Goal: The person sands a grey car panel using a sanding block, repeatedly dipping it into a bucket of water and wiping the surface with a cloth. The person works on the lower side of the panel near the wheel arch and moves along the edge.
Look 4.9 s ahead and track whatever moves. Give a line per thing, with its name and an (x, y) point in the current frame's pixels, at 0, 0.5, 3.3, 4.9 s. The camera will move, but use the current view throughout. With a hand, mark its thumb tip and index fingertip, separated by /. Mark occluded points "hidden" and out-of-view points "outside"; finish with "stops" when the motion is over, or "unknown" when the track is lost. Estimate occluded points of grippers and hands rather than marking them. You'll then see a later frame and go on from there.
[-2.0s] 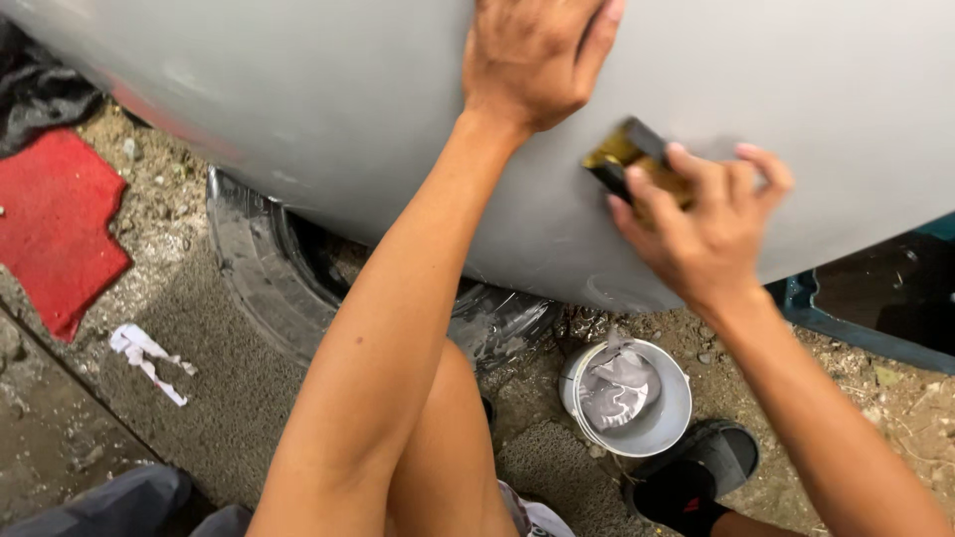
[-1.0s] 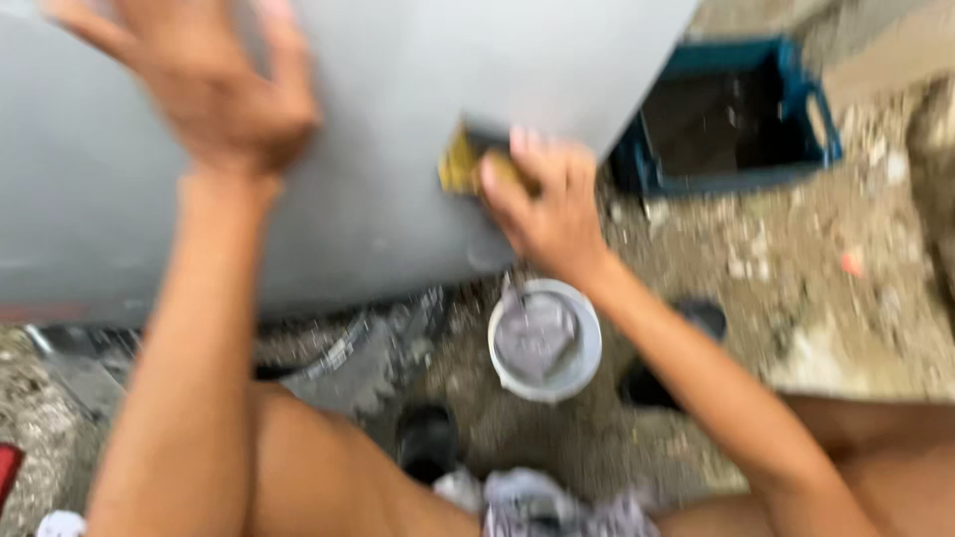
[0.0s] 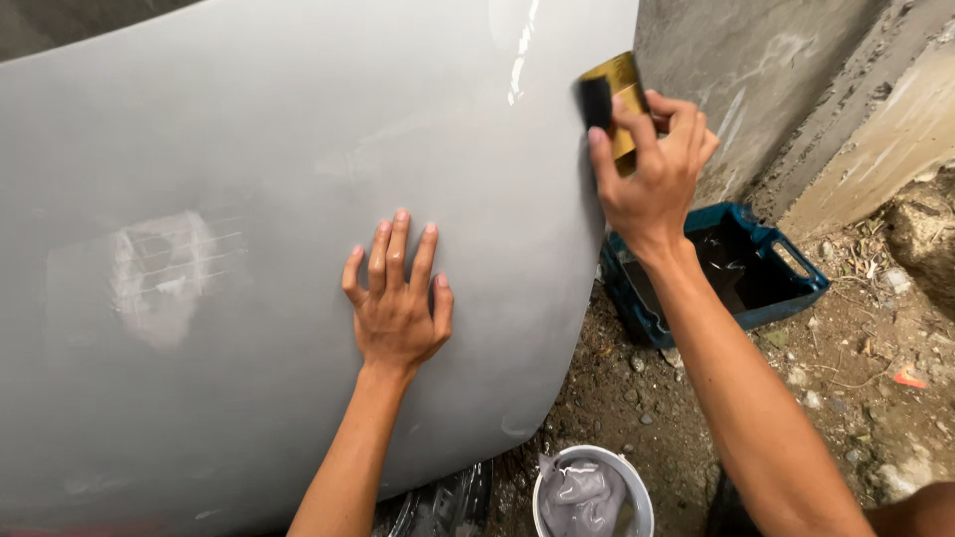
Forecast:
yellow sanding block wrapped in black sandpaper: (615, 107) (582, 101) outside outside
right hand: (586, 140)/(609, 121) (563, 132)/(579, 100) outside outside

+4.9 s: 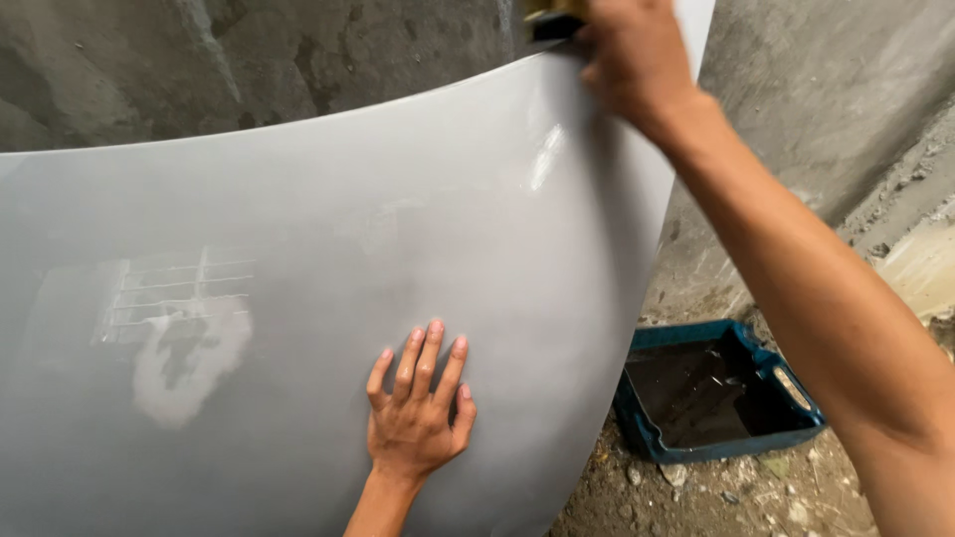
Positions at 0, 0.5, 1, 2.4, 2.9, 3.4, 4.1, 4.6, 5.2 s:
yellow sanding block wrapped in black sandpaper: (555, 15) (584, 27) (673, 7) hidden hidden outside (545, 68) outside (653, 59)
right hand: (609, 59)/(589, 25) (650, 36)/(627, 11) (699, 2)/(681, 11) (686, 1)/(666, 5) unknown

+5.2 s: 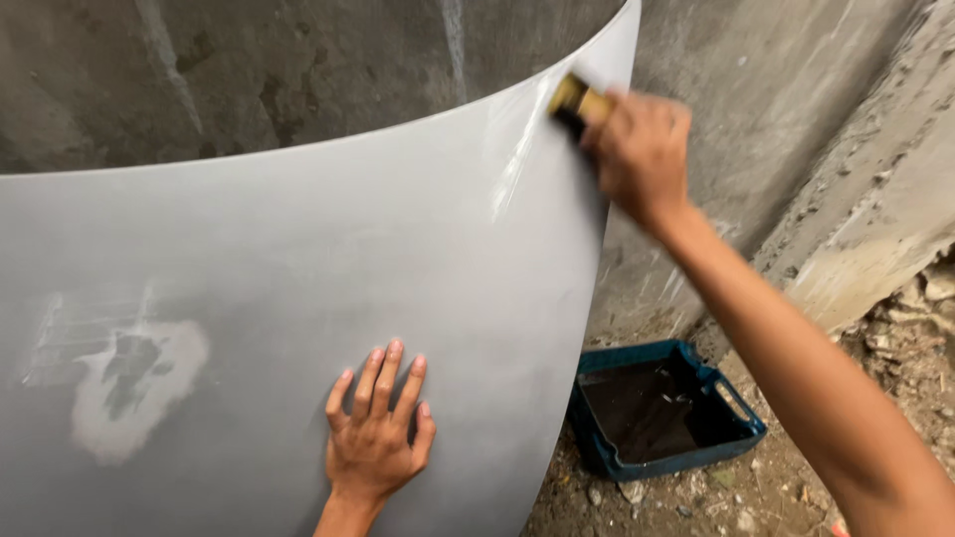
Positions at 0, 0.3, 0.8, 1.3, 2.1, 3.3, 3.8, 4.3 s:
yellow sanding block wrapped in black sandpaper: (582, 107) (634, 19) (552, 238) (521, 463) (526, 484) (490, 407) hidden hidden
left hand: (420, 406)/(418, 360) (422, 404)/(419, 358) (419, 410)/(417, 362) (415, 421)/(413, 365) (422, 445)/(413, 378) (472, 389)/(478, 393) unknown
right hand: (589, 141)/(592, 122) (639, 31)/(635, 6) (550, 270)/(562, 250) (514, 481)/(527, 470) (512, 508)/(534, 503) (523, 417)/(513, 390) unknown

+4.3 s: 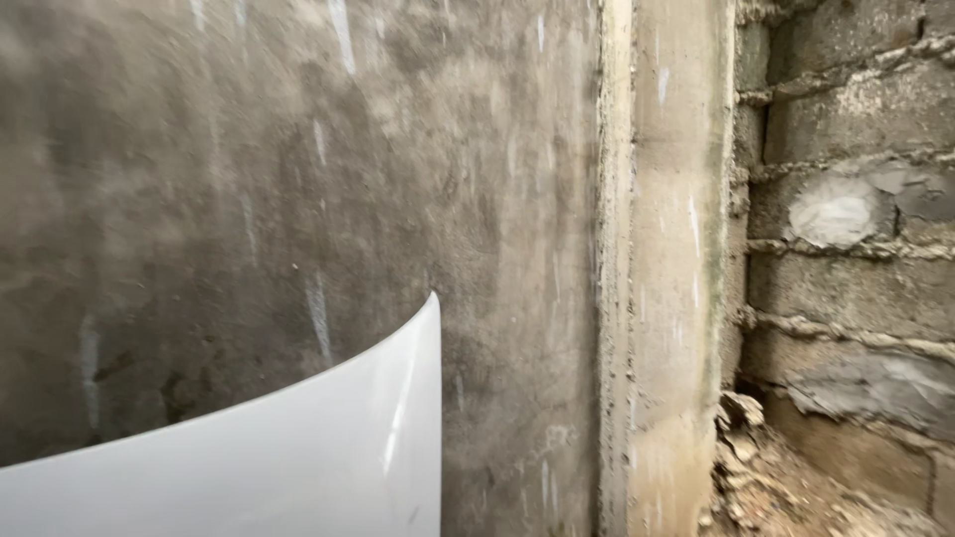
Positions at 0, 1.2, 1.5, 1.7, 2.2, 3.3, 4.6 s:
yellow sanding block wrapped in black sandpaper: hidden (367, 478) outside outside outside outside outside
left hand: (372, 518)/(359, 500) (371, 517)/(367, 495) outside outside outside outside outside
right hand: outside/(459, 510) outside outside outside outside outside outside

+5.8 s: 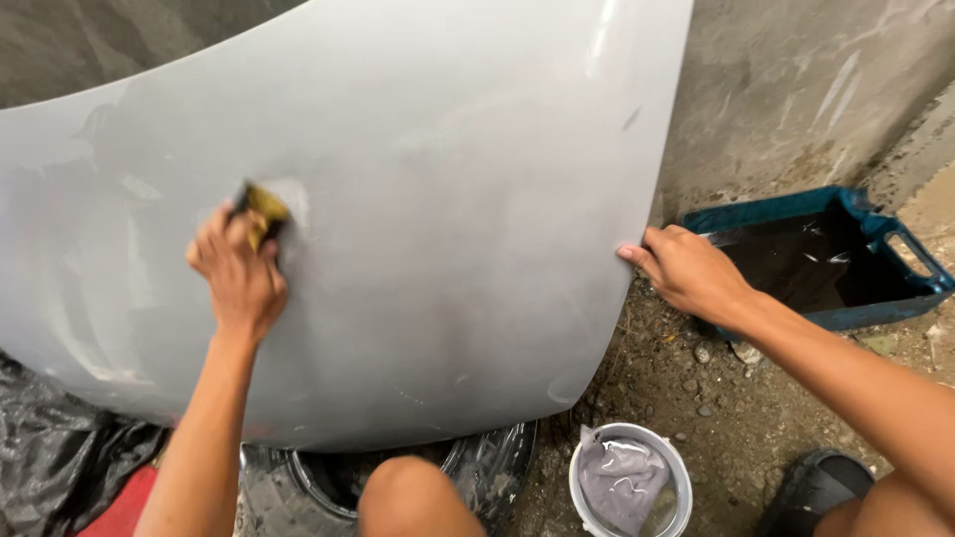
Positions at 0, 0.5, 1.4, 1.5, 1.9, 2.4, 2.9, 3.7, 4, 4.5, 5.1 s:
yellow sanding block wrapped in black sandpaper: (258, 216) (517, 282) (589, 344) (566, 386) (502, 127) (578, 318) (611, 313) (589, 331) (520, 318) (511, 51) (533, 159)
left hand: (273, 252)/(255, 222) (491, 293)/(509, 285) (570, 341)/(597, 340) (549, 379)/(582, 383) (503, 172)/(502, 147) (547, 293)/(582, 315) (588, 312)/(605, 310) (565, 329)/(580, 329) (491, 307)/(517, 315) (527, 74)/(515, 48) (507, 160)/(524, 162)
right hand: (620, 250)/(642, 256) (625, 252)/(671, 225) (695, 224)/(718, 217) (703, 233)/(726, 223) (717, 258)/(732, 243) (705, 305)/(715, 298) (699, 302)/(710, 293) (698, 303)/(708, 293) (702, 296)/(713, 286) (742, 296)/(749, 288) (745, 292)/(751, 283)

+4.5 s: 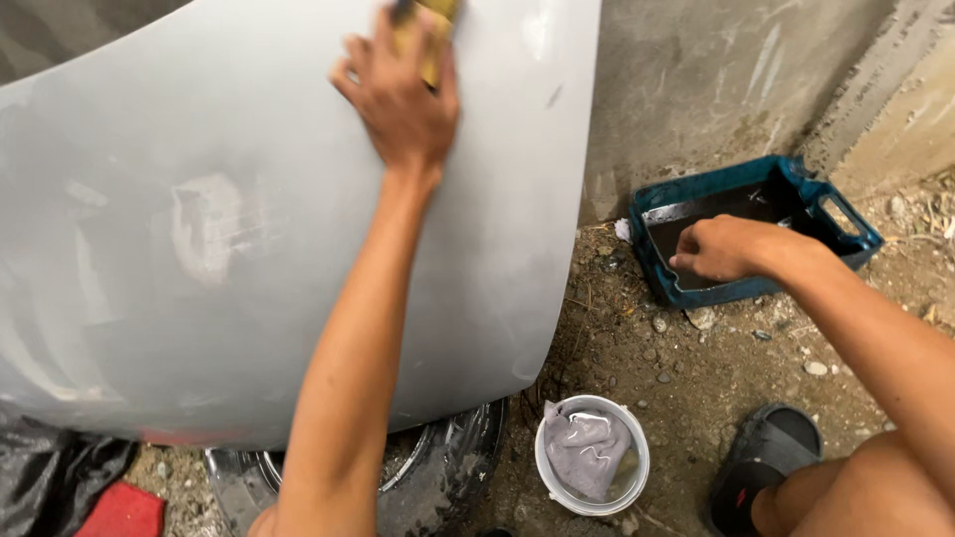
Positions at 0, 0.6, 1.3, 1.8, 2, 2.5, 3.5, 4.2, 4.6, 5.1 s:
yellow sanding block wrapped in black sandpaper: (424, 33) (459, 141) (578, 283) (363, 143) outside (471, 303) (441, 353) (539, 339) (409, 284) (568, 306)
left hand: (443, 55)/(427, 29) (434, 143)/(449, 144) (561, 291)/(580, 280) (354, 158)/(357, 154) (341, 5)/outside (440, 301)/(467, 312) (413, 348)/(434, 361) (529, 356)/(547, 344) (379, 289)/(406, 288) (560, 327)/(571, 310)
right hand: (676, 264)/(684, 256) (678, 259)/(685, 251) (691, 255)/(699, 247) (721, 270)/(727, 262) (735, 271)/(742, 267) (712, 272)/(718, 266) (697, 263)/(705, 254) (725, 255)/(743, 245) (718, 257)/(735, 246) (727, 263)/(751, 252)

